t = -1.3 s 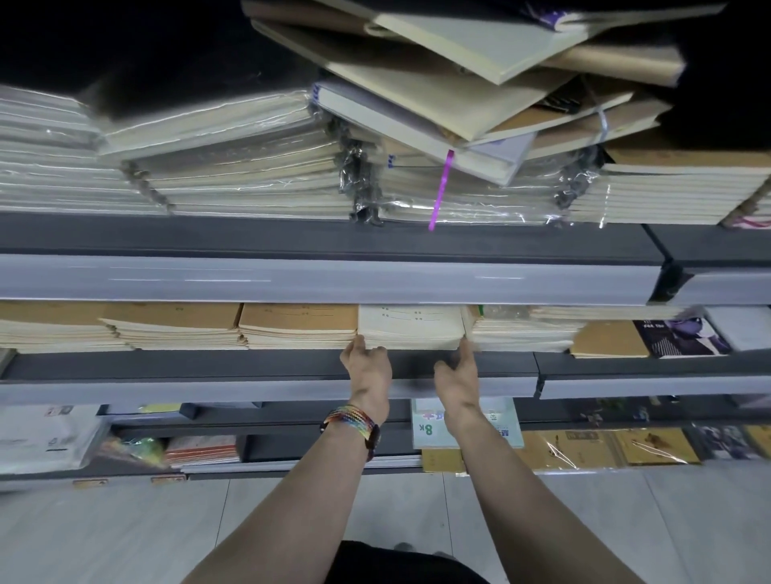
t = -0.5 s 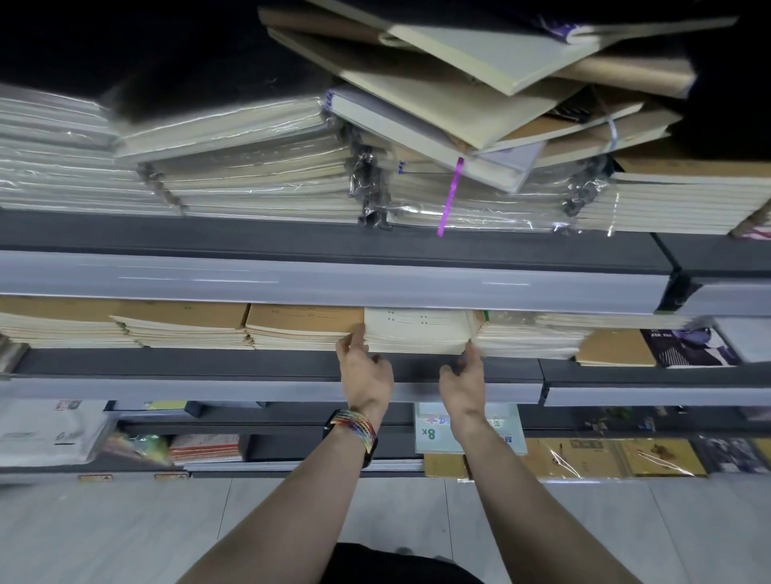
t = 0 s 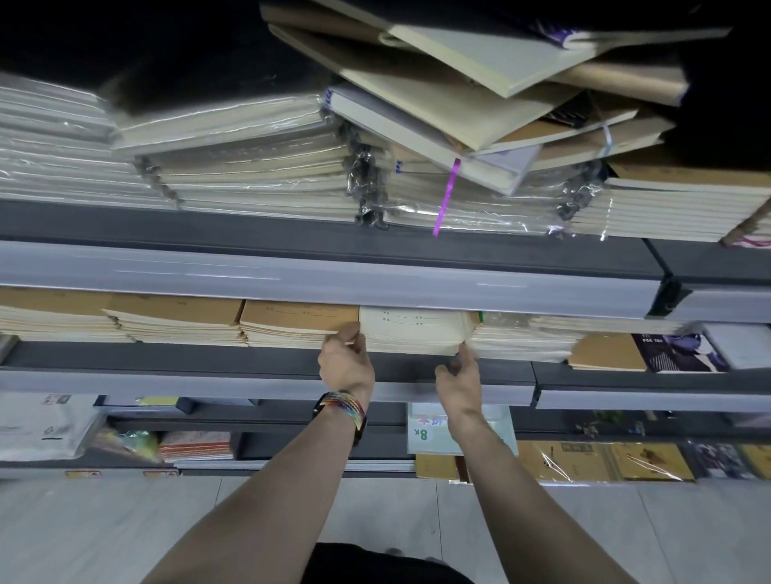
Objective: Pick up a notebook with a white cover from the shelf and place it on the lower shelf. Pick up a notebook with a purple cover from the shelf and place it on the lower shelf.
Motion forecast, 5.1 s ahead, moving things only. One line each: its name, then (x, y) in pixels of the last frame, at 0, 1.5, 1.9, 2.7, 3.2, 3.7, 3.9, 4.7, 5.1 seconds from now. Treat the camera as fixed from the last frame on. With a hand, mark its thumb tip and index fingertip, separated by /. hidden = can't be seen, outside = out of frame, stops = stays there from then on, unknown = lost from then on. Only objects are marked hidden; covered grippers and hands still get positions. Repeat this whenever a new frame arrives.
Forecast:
purple anime-cover notebook: (612, 27) (612, 27) (612, 27) (612, 27) (612, 27) (612, 27) (612, 27) (617, 22) (659, 61)
left hand: (357, 335)/(360, 327) (362, 334)/(353, 319) (357, 310)/(354, 303) (389, 314)/(395, 326) (438, 264)/(438, 236) (427, 88)/outside (477, 79)/outside (670, 46)/outside (763, 62)/outside
right hand: (439, 370)/(456, 345) (438, 359)/(456, 334) (432, 330)/(438, 308) (491, 325)/(483, 305) (625, 300)/(625, 263) (714, 160)/(757, 82) (739, 32)/outside (654, 16)/(671, 24) (733, 44)/(740, 24)

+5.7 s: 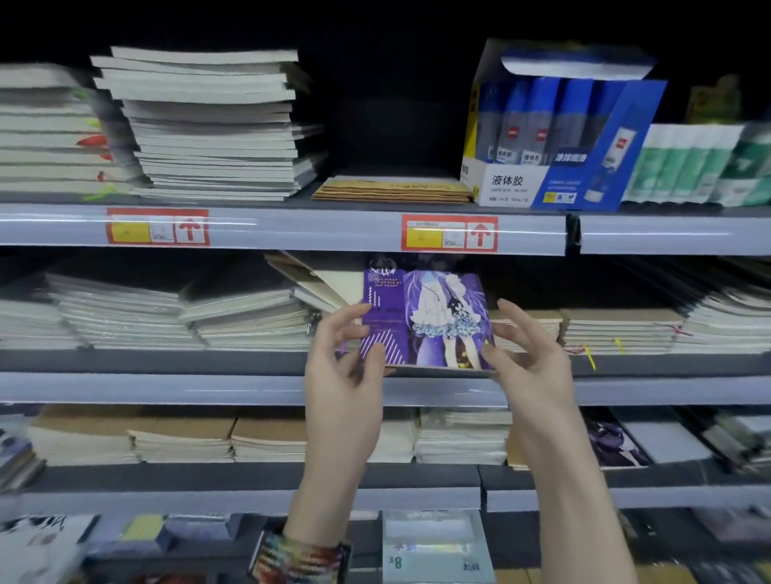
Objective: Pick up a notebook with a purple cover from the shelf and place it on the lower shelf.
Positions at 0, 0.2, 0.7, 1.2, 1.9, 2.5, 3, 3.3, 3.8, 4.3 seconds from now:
purple anime-cover notebook: (426, 315) (435, 336) (443, 377) (445, 370) (445, 415) (583, 455) outside outside outside (743, 503)
left hand: (379, 346)/(371, 307) (380, 367)/(358, 323) (411, 379)/(407, 361) (411, 370)/(407, 347) (421, 405)/(418, 391) (549, 439)/(541, 422) (739, 465)/(725, 447) outside outside (709, 489)/(700, 476)
right hand: (486, 341)/(501, 298) (480, 363)/(485, 328) (473, 387)/(479, 368) (474, 385)/(488, 361) (480, 425)/(501, 405) (623, 465)/(648, 447) outside outside outside outside

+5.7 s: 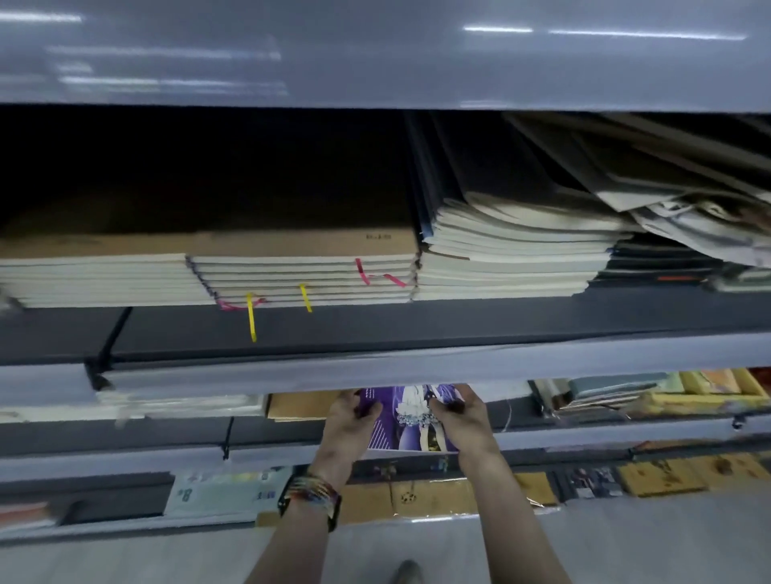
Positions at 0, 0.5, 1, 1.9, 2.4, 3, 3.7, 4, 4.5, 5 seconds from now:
purple anime-cover notebook: (410, 407) (406, 396) (402, 396) (404, 392) stops
left hand: (379, 404)/(375, 399) (379, 404)/(374, 391) (384, 432)/(377, 395) (373, 427)/(372, 403) (373, 422)/(369, 402) (371, 424)/(376, 401) (370, 428)/(372, 401) stops
right hand: (428, 406)/(433, 392) (437, 394)/(442, 385) (422, 432)/(431, 382) (431, 429)/(430, 381) (425, 417)/(433, 387) (430, 404)/(438, 391) (438, 405)/(442, 384) stops

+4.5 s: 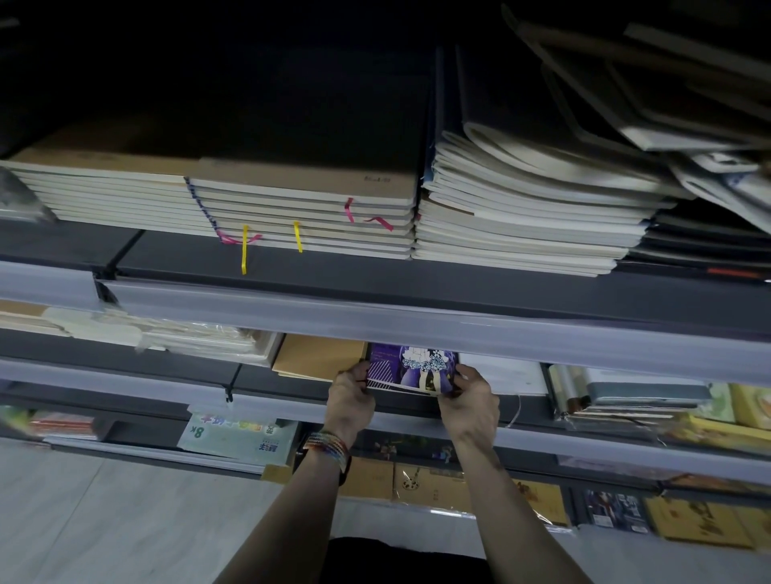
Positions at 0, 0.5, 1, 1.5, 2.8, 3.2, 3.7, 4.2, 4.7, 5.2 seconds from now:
left hand: (367, 396)/(373, 368) (365, 398)/(380, 379) (365, 395)/(378, 381) (366, 393)/(380, 378) (367, 395)/(378, 376) (369, 395)/(371, 370) (369, 399)/(379, 377) (367, 404)/(376, 390) (372, 395)/(374, 384) (367, 360)/(354, 344)
right hand: (436, 383)/(453, 367) (436, 384)/(453, 369) (439, 383)/(454, 370) (437, 384)/(446, 368) (442, 385)/(453, 371) (432, 401)/(448, 367) (439, 391)/(451, 368) (445, 389)/(458, 376) (456, 386)/(462, 370) (429, 361)/(430, 351)

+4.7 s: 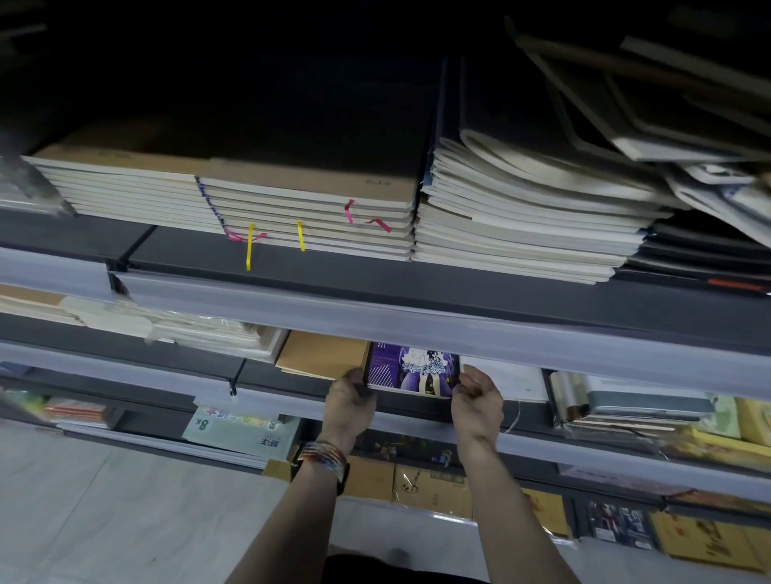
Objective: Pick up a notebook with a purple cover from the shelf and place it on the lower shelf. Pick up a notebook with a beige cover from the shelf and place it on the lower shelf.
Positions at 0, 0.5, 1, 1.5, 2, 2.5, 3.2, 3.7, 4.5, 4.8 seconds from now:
left hand: (371, 395)/(374, 384) (367, 359)/(356, 343) (247, 368)/(246, 345) outside outside outside outside outside outside outside
right hand: (456, 389)/(462, 373) (429, 363)/(430, 353) (340, 364)/(343, 343) (100, 385)/(114, 360) outside outside outside outside outside outside

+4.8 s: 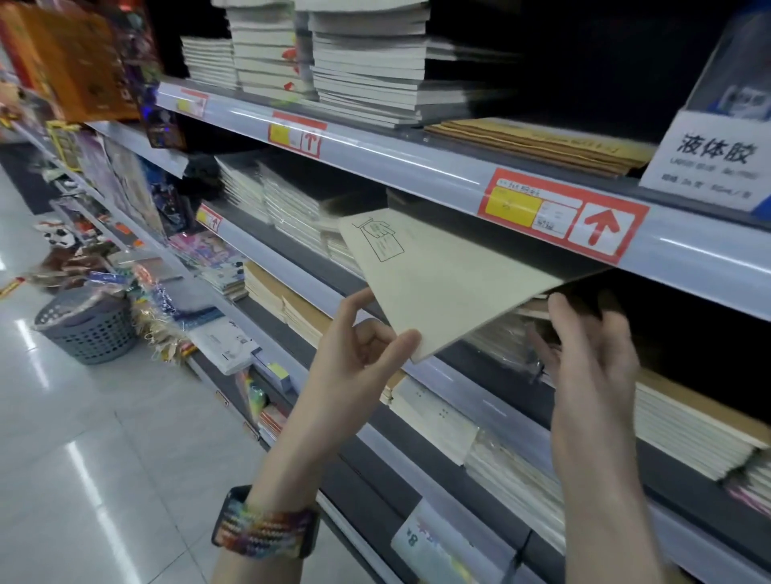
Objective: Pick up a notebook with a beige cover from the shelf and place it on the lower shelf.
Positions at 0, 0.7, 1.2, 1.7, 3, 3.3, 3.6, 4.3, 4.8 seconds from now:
beige notebook with Chinese title: (464, 275) (432, 340) (301, 375) (235, 394) (260, 455) (297, 437) (336, 410) (411, 416) (404, 411)
left hand: (416, 331)/(394, 288) (288, 399)/(293, 352) (172, 376)/(186, 341) (131, 389)/(128, 384) (198, 440)/(208, 436) (231, 430)/(241, 421) (269, 404)/(282, 394) (359, 383)/(367, 372) (360, 382)/(371, 373)
right hand: (559, 292)/(577, 274) (393, 367)/(412, 336) (257, 396)/(261, 371) (218, 403)/(243, 364) (275, 481)/(291, 443) (312, 457)/(329, 429) (351, 428)/(368, 407) (431, 410)/(462, 408) (387, 415)/(421, 410)

